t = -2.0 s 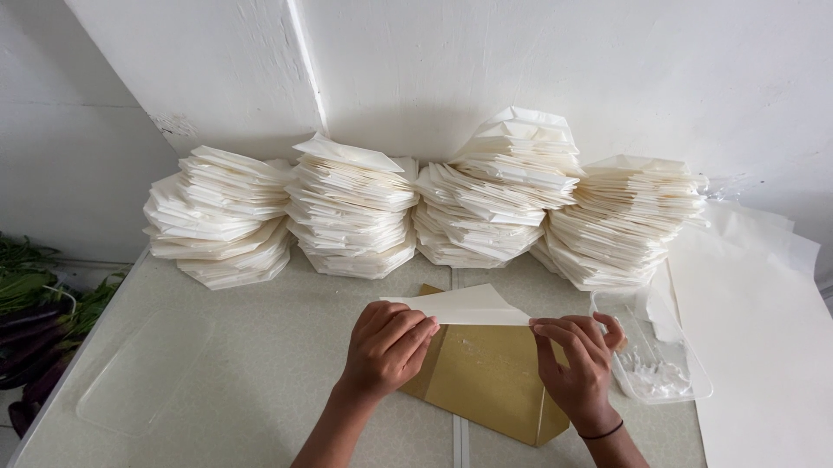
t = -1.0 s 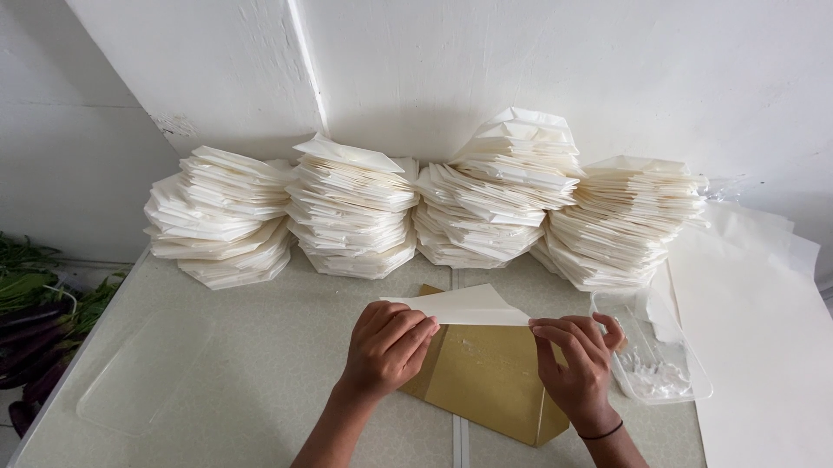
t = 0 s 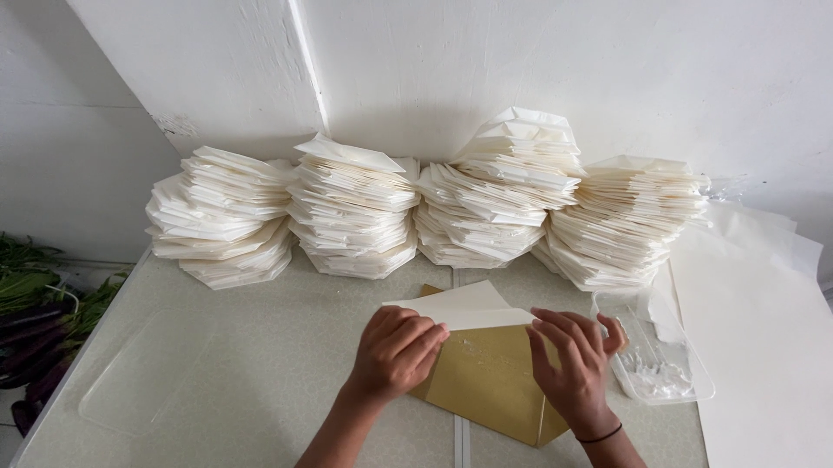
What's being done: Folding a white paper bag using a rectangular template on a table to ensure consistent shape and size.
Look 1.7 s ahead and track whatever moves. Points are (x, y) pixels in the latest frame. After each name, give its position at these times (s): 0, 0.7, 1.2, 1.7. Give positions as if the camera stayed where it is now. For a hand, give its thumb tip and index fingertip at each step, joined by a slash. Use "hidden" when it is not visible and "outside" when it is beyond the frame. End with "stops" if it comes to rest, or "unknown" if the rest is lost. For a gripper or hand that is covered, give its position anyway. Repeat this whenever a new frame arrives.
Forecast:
folded white paper bag: (463, 307) (481, 324) stops
left hand: (445, 331)/(442, 331) (470, 356)/(463, 352) (458, 349)/(456, 340) (452, 339)/(453, 339)
right hand: (529, 325)/(531, 327) (508, 345)/(507, 352) (523, 341)/(529, 349) (530, 335)/(547, 325)

